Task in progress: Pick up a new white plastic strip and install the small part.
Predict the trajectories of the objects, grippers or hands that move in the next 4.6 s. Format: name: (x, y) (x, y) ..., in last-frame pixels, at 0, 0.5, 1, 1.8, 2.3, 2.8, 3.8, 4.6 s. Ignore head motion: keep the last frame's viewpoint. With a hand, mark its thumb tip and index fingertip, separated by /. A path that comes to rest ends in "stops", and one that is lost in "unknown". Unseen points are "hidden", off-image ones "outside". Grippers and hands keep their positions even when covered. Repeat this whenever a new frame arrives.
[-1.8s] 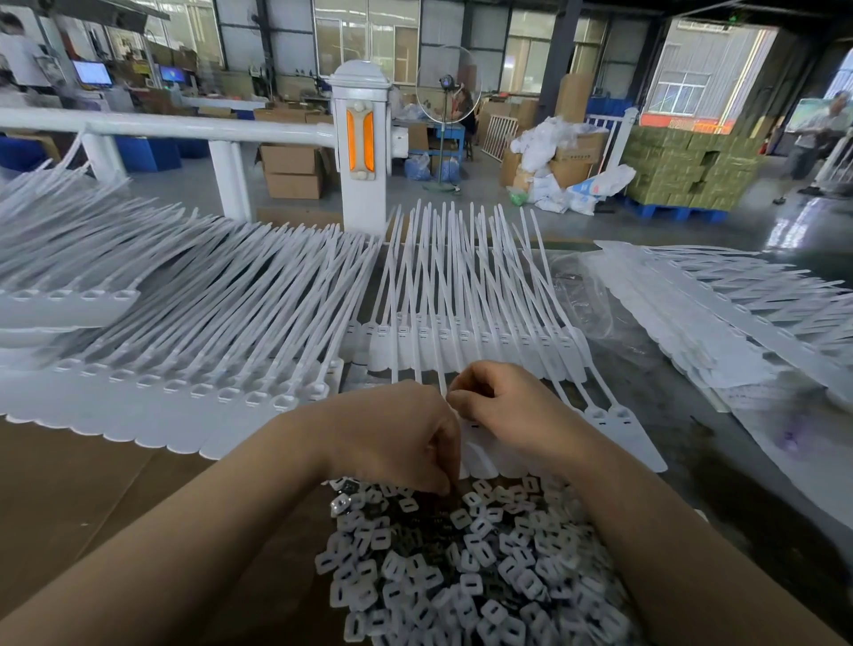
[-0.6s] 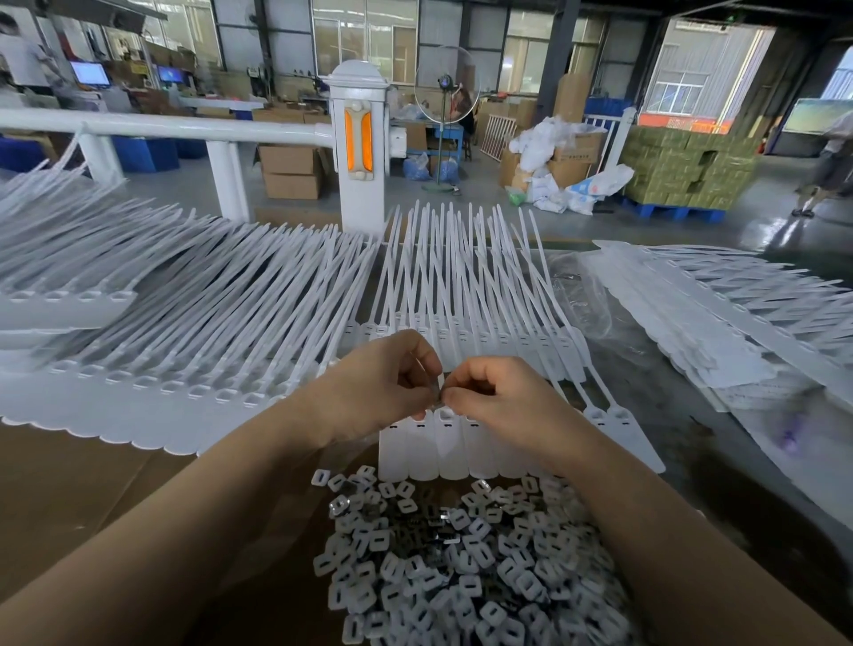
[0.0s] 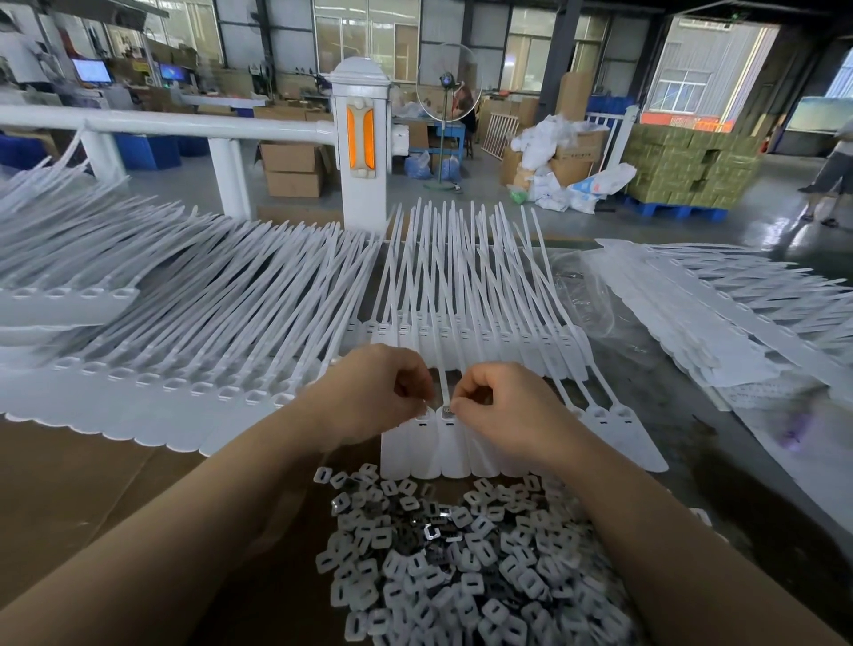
small white plastic cap: hidden hidden hidden (475, 403) (449, 381) (447, 413) (448, 413) hidden
left hand: (424, 406)/(438, 399) (424, 409)/(451, 409) (454, 442)/(469, 440) (472, 411)/(472, 402) (443, 384)/(451, 379) (436, 402)/(436, 396) (431, 405)/(448, 399) (429, 404)/(459, 407)
right hand: (447, 399)/(449, 406) (449, 403)/(450, 408) (453, 400)/(449, 395) (460, 378)/(460, 378) (447, 379)/(445, 382) (446, 396)/(447, 404) (444, 396)/(448, 408) (458, 383)/(452, 387)

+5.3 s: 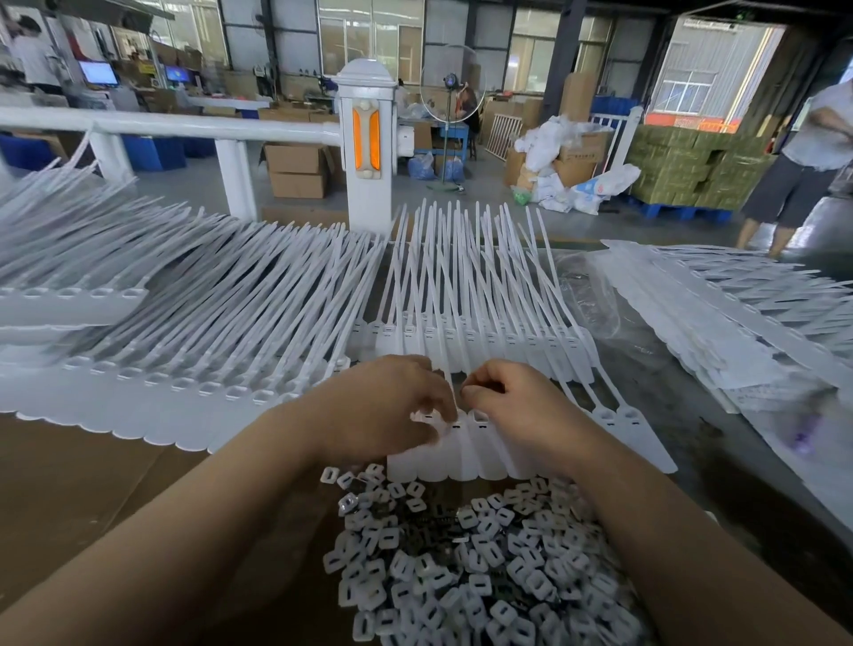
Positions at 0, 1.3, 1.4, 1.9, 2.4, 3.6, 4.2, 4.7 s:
small metal insert: hidden (453, 415) (450, 400) (445, 422) (455, 472) stops
small metal insert: hidden hidden hidden hidden hidden (448, 394) (479, 411) (477, 414)
left hand: (449, 432)/(467, 423) (453, 412)/(447, 423) (448, 405)/(445, 416) (449, 419)/(438, 428) (439, 440)/(436, 448) (446, 398)/(445, 404) (449, 435)/(448, 412) (448, 437)/(450, 414)
right hand: (456, 385)/(455, 389) (461, 375)/(454, 378) (453, 382)/(445, 385) (441, 412)/(447, 414) (448, 406)/(450, 410) (451, 387)/(447, 389) (476, 397)/(480, 410) (473, 406)/(478, 406)

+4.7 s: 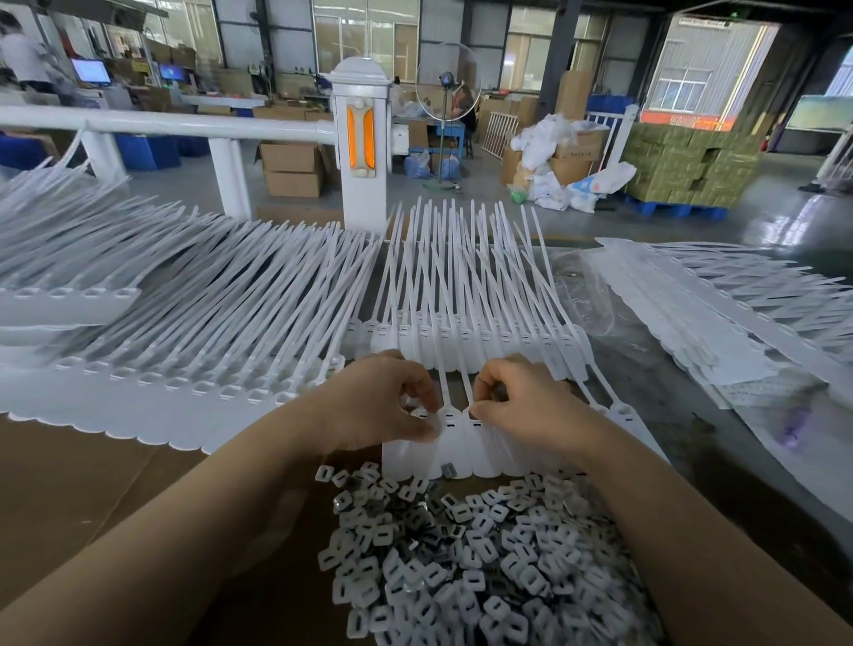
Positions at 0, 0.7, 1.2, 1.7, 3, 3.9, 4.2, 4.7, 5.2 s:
small white plastic cap: hidden hidden hidden (449, 382) (474, 413) stops
left hand: (442, 434)/(443, 412) (490, 501)/(502, 481) (488, 451)/(480, 461) (444, 380)/(444, 355) (453, 422)/(466, 413) (447, 420)/(480, 399) stops
right hand: (467, 404)/(472, 404) (474, 367)/(477, 373) (477, 360)/(480, 367) (457, 367)/(455, 371) (470, 403)/(473, 409) (468, 402)/(470, 406) (467, 401)/(468, 409) (473, 402)/(473, 411) (465, 399)/(477, 403)

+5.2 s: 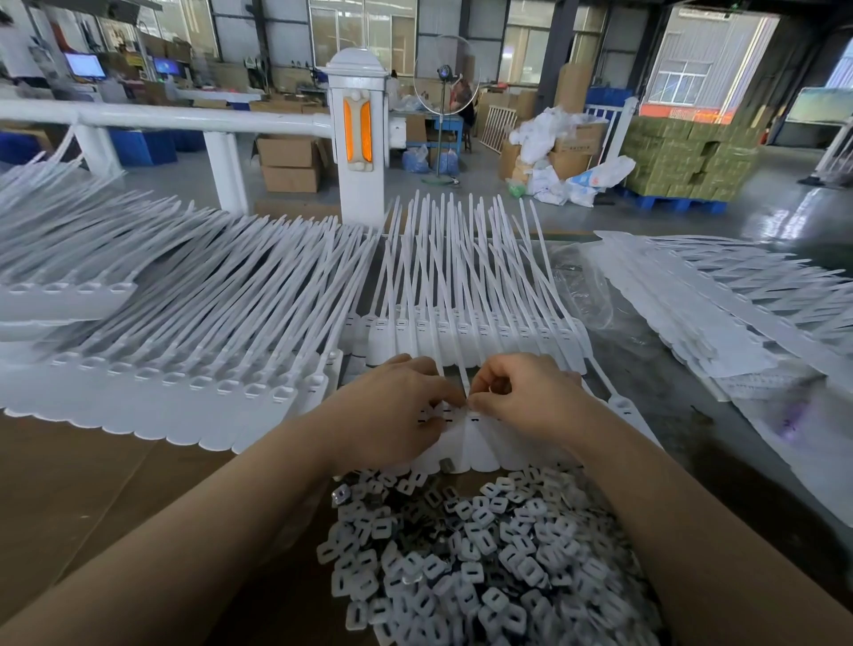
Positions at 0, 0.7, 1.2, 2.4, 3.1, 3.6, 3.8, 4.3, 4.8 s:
white plastic seal tag strip: (494, 392) (494, 392) (474, 385) (445, 387) stops
small metal insert: hidden hidden hidden hidden (440, 358) (446, 367) (451, 379) (442, 404) hidden
left hand: (448, 414)/(476, 394) (447, 414)/(486, 395) (434, 400)/(462, 383) (414, 361)/(423, 366) (432, 361)/(437, 369) (438, 363)/(443, 370) (423, 372)/(428, 373) (430, 407)/(435, 396) (429, 405)/(446, 399)
right hand: (464, 393)/(475, 397) (475, 362)/(476, 380) (464, 365)/(460, 371) (436, 391)/(441, 385) (457, 350)/(453, 344) (452, 360)/(448, 369) (452, 372)/(450, 382) (444, 392)/(446, 397) (439, 398)/(445, 405)

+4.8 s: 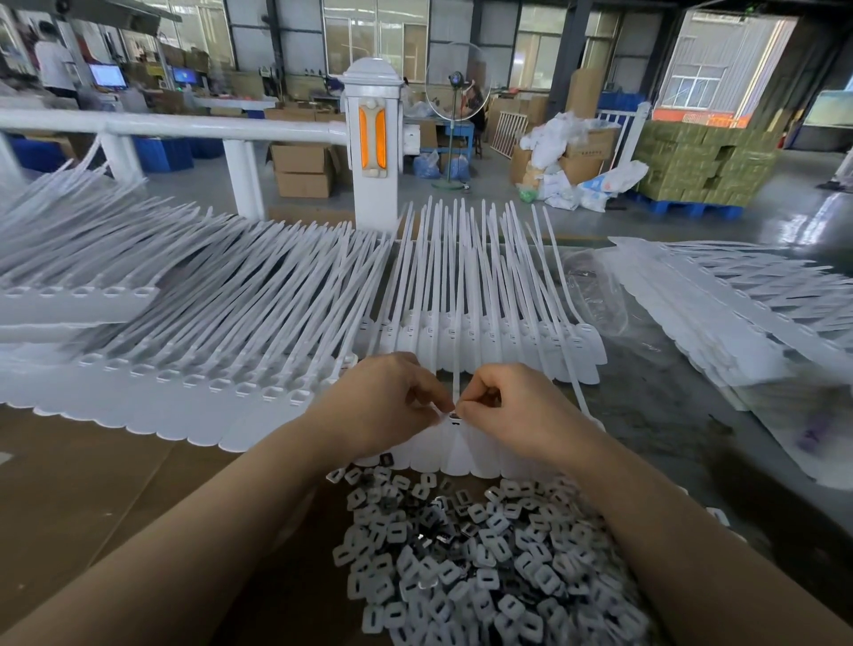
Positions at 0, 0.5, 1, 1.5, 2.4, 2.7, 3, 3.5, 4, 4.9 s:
small white plastic cap: hidden hidden hidden (472, 394) (456, 410) (455, 412) (454, 410) hidden hidden hidden
left hand: (443, 411)/(460, 406) (442, 409)/(457, 397) (500, 487)/(516, 480) (465, 394)/(474, 393) (445, 409)/(447, 399) (446, 415)/(453, 405) (447, 410)/(458, 400) (446, 410)/(459, 405) (457, 413)/(469, 408) (467, 505)/(477, 498)
right hand: (453, 404)/(459, 411) (457, 407)/(457, 409) (462, 388)/(463, 391) (473, 373)/(468, 375) (454, 393)/(460, 405) (452, 393)/(460, 402) (450, 392)/(459, 402) (449, 396)/(462, 406) (461, 385)/(461, 386) (465, 376)/(464, 381)

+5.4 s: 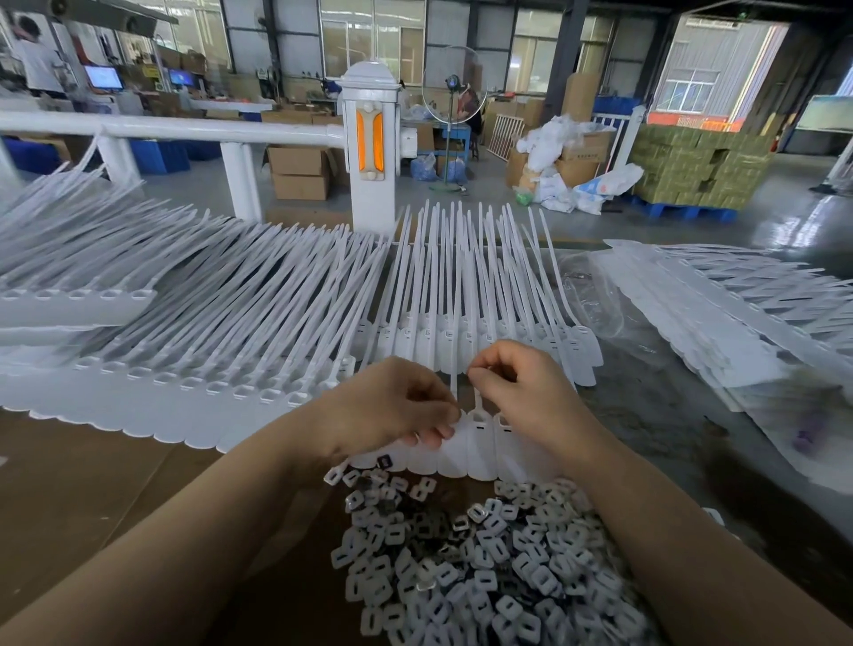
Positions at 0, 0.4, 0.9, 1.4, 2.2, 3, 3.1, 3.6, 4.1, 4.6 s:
small metal insert: hidden (443, 393) (447, 389) (481, 401) (475, 415) stops
left hand: (455, 413)/(458, 420) (439, 395)/(439, 381) (441, 386)/(445, 378) (456, 427)/(454, 403) (451, 429)/(473, 399) (453, 431)/(486, 405) (472, 441)/(496, 427) (513, 485)/(525, 481) (459, 380)/(463, 382) (463, 398)/(462, 394)
right hand: (471, 370)/(466, 372) (447, 393)/(439, 386) (447, 378)/(446, 390) (477, 394)/(481, 405) (473, 413)/(481, 412) (489, 391)/(474, 393) (488, 389)/(474, 389) (484, 381)/(475, 384) (471, 368)/(465, 373) (470, 381)/(472, 391)

